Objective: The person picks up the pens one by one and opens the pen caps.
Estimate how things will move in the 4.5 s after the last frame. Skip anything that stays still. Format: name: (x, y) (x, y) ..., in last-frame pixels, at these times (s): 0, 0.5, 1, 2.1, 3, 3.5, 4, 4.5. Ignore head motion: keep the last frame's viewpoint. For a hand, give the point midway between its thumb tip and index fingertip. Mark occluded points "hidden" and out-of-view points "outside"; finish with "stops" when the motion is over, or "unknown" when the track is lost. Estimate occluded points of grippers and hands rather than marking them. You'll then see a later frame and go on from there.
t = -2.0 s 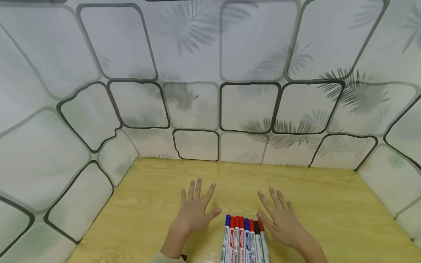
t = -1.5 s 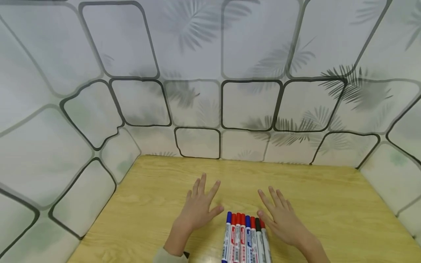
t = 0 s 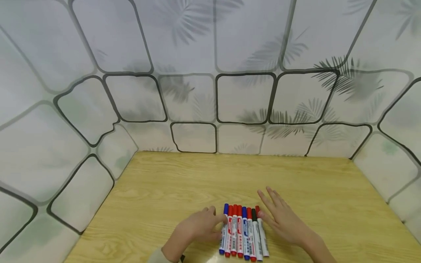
blue whiteboard marker: (224, 229) (222, 228) (214, 225) (225, 213) (234, 219) (234, 218) (234, 218) (236, 221)
blue marker cap: (226, 209) (222, 207) (220, 206) (240, 212) (249, 221) (251, 220) (250, 221) (249, 223)
left hand: (226, 231) (226, 228) (220, 227) (225, 212) (233, 222) (234, 219) (234, 218) (235, 222)

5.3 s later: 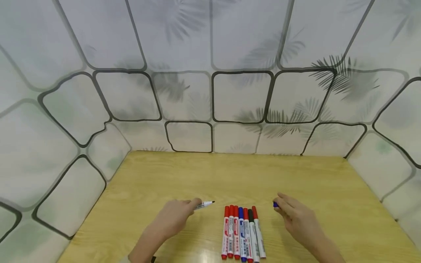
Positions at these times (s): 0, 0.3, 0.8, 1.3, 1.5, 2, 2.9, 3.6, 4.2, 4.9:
blue whiteboard marker: (198, 207) (201, 208) (192, 191) (180, 183) (175, 179) (165, 175) (155, 171) stops
blue marker cap: (261, 215) (266, 211) (268, 210) (272, 205) (273, 204) (275, 204) (281, 202) (283, 201) (282, 202) (286, 194)
left hand: (197, 212) (202, 209) (195, 192) (182, 179) (177, 175) (167, 170) (156, 169) (156, 170) (156, 171) (152, 172)

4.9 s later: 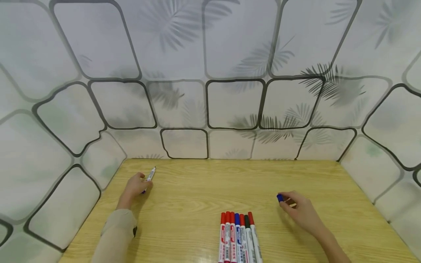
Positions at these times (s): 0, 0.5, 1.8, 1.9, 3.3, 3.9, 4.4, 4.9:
blue marker cap: (280, 198) (289, 185) (291, 174) stops
left hand: (148, 179) (142, 176) (165, 187) (166, 187) (170, 190) (172, 193) (185, 200) (209, 220)
right hand: (278, 198) (288, 186) (291, 176) (291, 175) (296, 175) (288, 177) (272, 189) (267, 196)

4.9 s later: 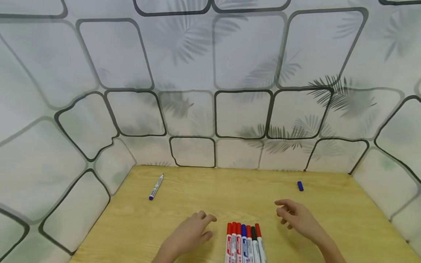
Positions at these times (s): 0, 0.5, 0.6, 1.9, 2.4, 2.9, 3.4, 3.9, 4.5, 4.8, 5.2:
red whiteboard marker: (228, 248) (228, 248) (228, 248) (228, 251) (222, 250) (211, 244) (211, 239) (215, 235) (223, 234) (225, 236) (229, 235)
red marker cap: (230, 229) (230, 229) (230, 229) (229, 230) (218, 230) (220, 232) (221, 228) (228, 227) (237, 233) (240, 235) (244, 236)
left hand: (215, 228) (224, 248) (224, 249) (227, 255) (225, 256) (217, 255) (213, 249) (217, 236) (221, 233) (224, 236) (228, 238)
right hand: (274, 206) (271, 210) (271, 210) (270, 213) (269, 213) (267, 215) (264, 216) (260, 219) (251, 225) (246, 231) (240, 238)

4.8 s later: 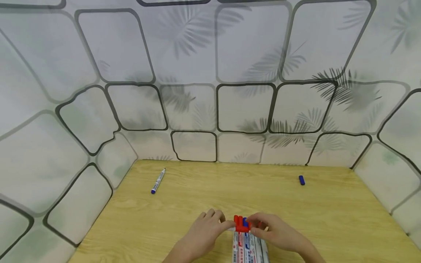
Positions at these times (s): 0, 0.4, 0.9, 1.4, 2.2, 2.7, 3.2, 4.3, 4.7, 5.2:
red whiteboard marker: (228, 229) (231, 229) (232, 229) (232, 231) (229, 227) (223, 230) (196, 221) (197, 199) (183, 187) (170, 179)
red marker cap: (242, 229) (246, 230) (246, 231) (244, 234) (242, 227) (239, 230) (265, 205) (261, 208) (264, 208) (266, 208)
left hand: (226, 230) (230, 231) (232, 231) (231, 234) (229, 230) (221, 233) (200, 227) (202, 200) (188, 184) (173, 174)
right hand: (248, 225) (242, 231) (240, 231) (241, 238) (238, 228) (238, 230) (262, 208) (258, 209) (260, 210) (262, 209)

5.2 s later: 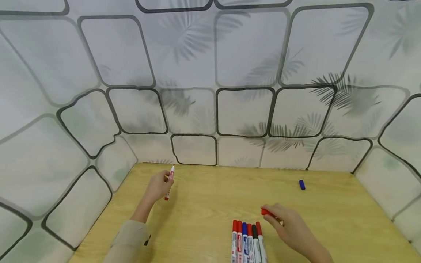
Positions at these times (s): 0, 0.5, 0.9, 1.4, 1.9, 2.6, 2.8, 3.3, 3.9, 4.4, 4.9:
red whiteboard marker: (170, 182) (171, 182) (172, 181) (169, 177) (167, 175) (165, 179) (164, 179) (163, 182) (167, 182) (163, 182) (161, 181)
red marker cap: (265, 212) (267, 212) (268, 210) (269, 210) (271, 210) (271, 209) stops
left hand: (173, 178) (171, 182) (171, 181) (167, 179) (167, 179) (165, 178) (166, 177) (164, 178) (164, 185) (162, 184) (160, 182)

